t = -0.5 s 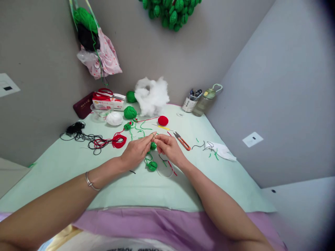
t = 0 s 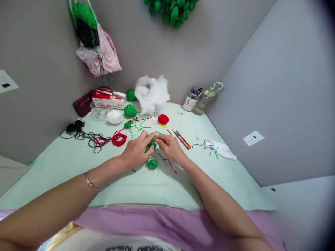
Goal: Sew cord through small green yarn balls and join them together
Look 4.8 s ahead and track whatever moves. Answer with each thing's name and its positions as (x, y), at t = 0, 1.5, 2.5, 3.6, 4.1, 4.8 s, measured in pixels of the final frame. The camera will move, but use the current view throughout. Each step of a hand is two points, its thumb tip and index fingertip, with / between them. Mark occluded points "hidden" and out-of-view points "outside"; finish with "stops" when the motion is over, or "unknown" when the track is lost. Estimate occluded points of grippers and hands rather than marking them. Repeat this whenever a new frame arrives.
green crochet ornament with small balls, cord and red trim: (151, 146) (148, 145) (149, 144) (154, 144) (156, 141) (161, 134)
left hand: (151, 145)/(155, 137) (150, 137)/(153, 138) (149, 137)/(146, 137) (148, 138)/(151, 132) (152, 136)/(150, 138) (152, 132)/(147, 134)
right hand: (156, 140)/(151, 144) (155, 140)/(156, 147) (156, 140)/(154, 141) (173, 124)/(173, 126) (156, 141)/(156, 137) (162, 137)/(160, 131)

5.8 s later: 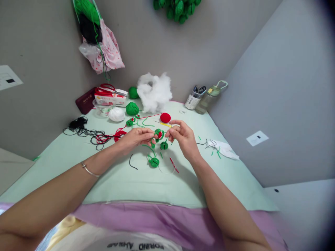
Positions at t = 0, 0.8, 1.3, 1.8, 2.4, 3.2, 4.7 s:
green crochet ornament with small balls, cord and red trim: (160, 137) (157, 142) (156, 142) (155, 142) (155, 142) (154, 140) (154, 154)
left hand: (157, 135)/(156, 138) (158, 139)/(157, 139) (158, 140)/(156, 140) (158, 139)/(157, 140) (158, 138)/(156, 140) (157, 136)/(154, 138) (158, 149)/(154, 150)
right hand: (170, 128)/(169, 124) (161, 135)/(161, 136) (161, 135)/(161, 136) (161, 136)/(160, 137) (159, 136)/(160, 136) (155, 138)/(157, 142) (164, 131)/(165, 132)

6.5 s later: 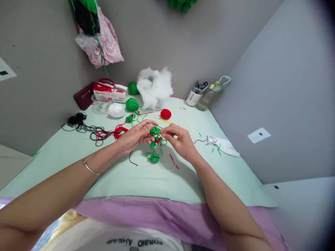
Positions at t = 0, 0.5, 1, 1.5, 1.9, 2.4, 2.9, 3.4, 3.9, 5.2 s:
green crochet ornament with small balls, cord and red trim: (156, 136) (157, 136) (156, 137) (154, 143) (157, 148) (158, 146) (161, 146) (158, 149) (153, 145) (158, 146)
thin metal sewing needle: (159, 133) (160, 133) (160, 134) (159, 135) (166, 125) (166, 125) (165, 132) (160, 135) (159, 132) (165, 128)
left hand: (156, 126)/(158, 126) (157, 132)/(159, 128) (158, 134)/(158, 128) (159, 138)/(160, 134) (161, 143)/(164, 141) (161, 142)/(163, 138) (161, 144)/(164, 136) (161, 138)/(157, 140) (157, 131)/(155, 134) (163, 147)/(164, 140)
right hand: (162, 134)/(159, 135) (162, 134)/(161, 135) (161, 134)/(162, 133) (159, 135)/(160, 138) (168, 125)/(169, 129) (168, 126)/(169, 126) (167, 127)/(167, 127) (160, 131)/(161, 133) (161, 131)/(162, 132) (167, 128)/(167, 130)

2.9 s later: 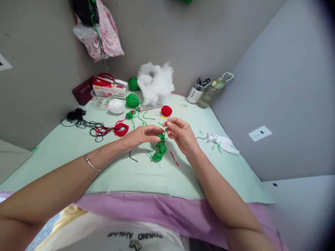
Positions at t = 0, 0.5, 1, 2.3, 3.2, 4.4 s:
green crochet ornament with small balls, cord and red trim: (161, 143) (159, 145) (153, 142) (159, 143) (154, 135) (150, 133)
thin metal sewing needle: (166, 128) (160, 132) (159, 128) (166, 124) (167, 121) (160, 130)
left hand: (162, 140)/(164, 133) (161, 135)/(158, 136) (158, 128)/(155, 130) (163, 143)/(164, 137) (158, 129)/(158, 122) (156, 129)/(158, 120)
right hand: (167, 123)/(168, 123) (161, 127)/(162, 129) (162, 127)/(162, 129) (168, 124)/(167, 126) (168, 123)/(168, 125) (165, 132)/(161, 133)

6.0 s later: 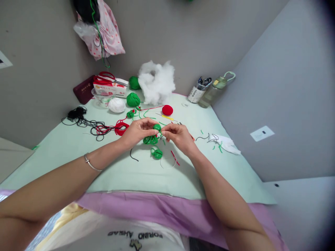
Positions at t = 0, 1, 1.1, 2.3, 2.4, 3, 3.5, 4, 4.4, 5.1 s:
green crochet ornament with small balls, cord and red trim: (153, 137) (155, 144) stops
thin metal sewing needle: (160, 132) (159, 132) (159, 133) (170, 122) (170, 123) (170, 123) (163, 131) (162, 130) (160, 131) (163, 128)
left hand: (160, 132)/(158, 126) (163, 139)/(163, 134) (163, 140)/(163, 135) (164, 143)/(163, 136) (164, 142)/(162, 135) (163, 142)/(161, 135) (163, 135)/(162, 133) (162, 132)/(158, 133) (162, 133)/(157, 135) (161, 144)/(165, 138)
right hand: (160, 133)/(161, 134) (161, 133)/(160, 133) (161, 133)/(161, 133) (170, 120)/(172, 123) (173, 119)/(173, 123) (171, 118)/(172, 122) (164, 124)/(164, 127) (164, 124)/(164, 127) (161, 127)/(162, 130) (165, 123)/(164, 127)

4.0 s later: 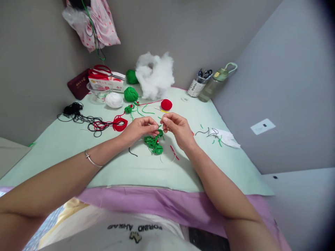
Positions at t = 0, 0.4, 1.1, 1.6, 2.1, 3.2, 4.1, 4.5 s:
green crochet ornament with small balls, cord and red trim: (154, 140) (153, 142) (155, 140) (152, 131) (151, 130) (150, 129) (152, 130) (152, 126)
left hand: (161, 127)/(157, 128) (160, 127)/(155, 130) (160, 138)/(164, 133) (158, 128)/(156, 120) (157, 127)/(156, 118) (156, 125)/(155, 118) (157, 128)/(156, 120) (157, 122)/(155, 115)
right hand: (163, 118)/(163, 121) (160, 122)/(161, 125) (163, 117)/(163, 121) (166, 117)/(166, 120) (159, 127)/(156, 130) (160, 128)/(158, 131) (158, 128)/(157, 132) (162, 120)/(160, 129)

